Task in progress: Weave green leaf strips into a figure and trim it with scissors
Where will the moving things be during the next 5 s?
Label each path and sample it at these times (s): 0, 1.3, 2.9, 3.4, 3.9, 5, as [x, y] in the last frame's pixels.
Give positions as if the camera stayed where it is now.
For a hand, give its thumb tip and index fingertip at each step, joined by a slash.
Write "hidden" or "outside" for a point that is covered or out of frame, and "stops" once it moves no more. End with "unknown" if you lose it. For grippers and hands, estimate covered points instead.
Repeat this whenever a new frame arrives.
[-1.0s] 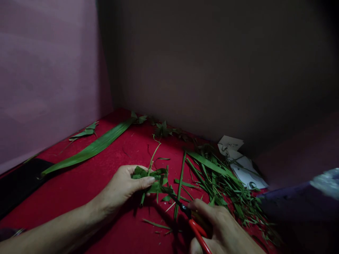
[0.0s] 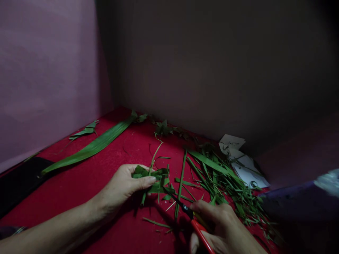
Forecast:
right hand: [188, 229]/[194, 236] [201, 244]/[195, 232] [195, 235]/[191, 225] unknown

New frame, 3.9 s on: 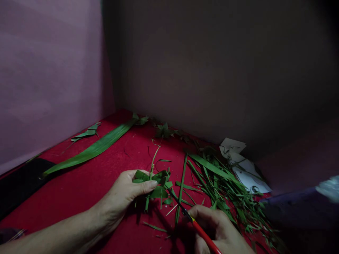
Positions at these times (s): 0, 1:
right hand: [195, 246]/[189, 219] [189, 242]/[189, 221]

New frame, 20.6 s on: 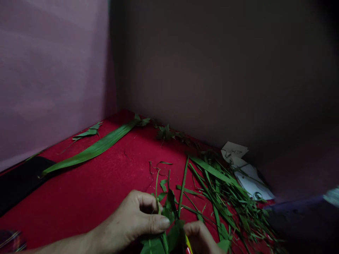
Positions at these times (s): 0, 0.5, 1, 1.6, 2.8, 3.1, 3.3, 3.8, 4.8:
woven green leaf figure: [164, 227] [165, 227] [163, 218] [157, 215] outside outside outside outside outside
left hand: [170, 219]/[163, 224] [170, 221]/[162, 226] [167, 209]/[163, 214] [165, 205]/[164, 201] [171, 247]/[172, 238] outside/[176, 244] [172, 253]/[177, 240] [172, 240]/[167, 226] [172, 247]/[168, 237]

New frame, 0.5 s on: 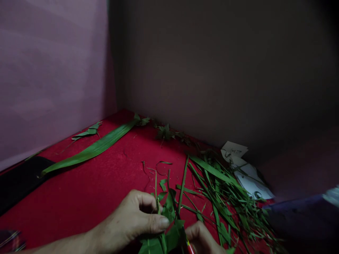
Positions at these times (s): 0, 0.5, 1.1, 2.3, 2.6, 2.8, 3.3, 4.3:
woven green leaf figure: [164, 227] [162, 218] [156, 215] outside outside outside outside outside
left hand: [170, 221]/[162, 226] [167, 208]/[163, 214] [165, 205]/[163, 201] [171, 246]/[172, 238] outside/[175, 243] [172, 252]/[176, 239] [171, 239]/[167, 226] [171, 247]/[168, 237]

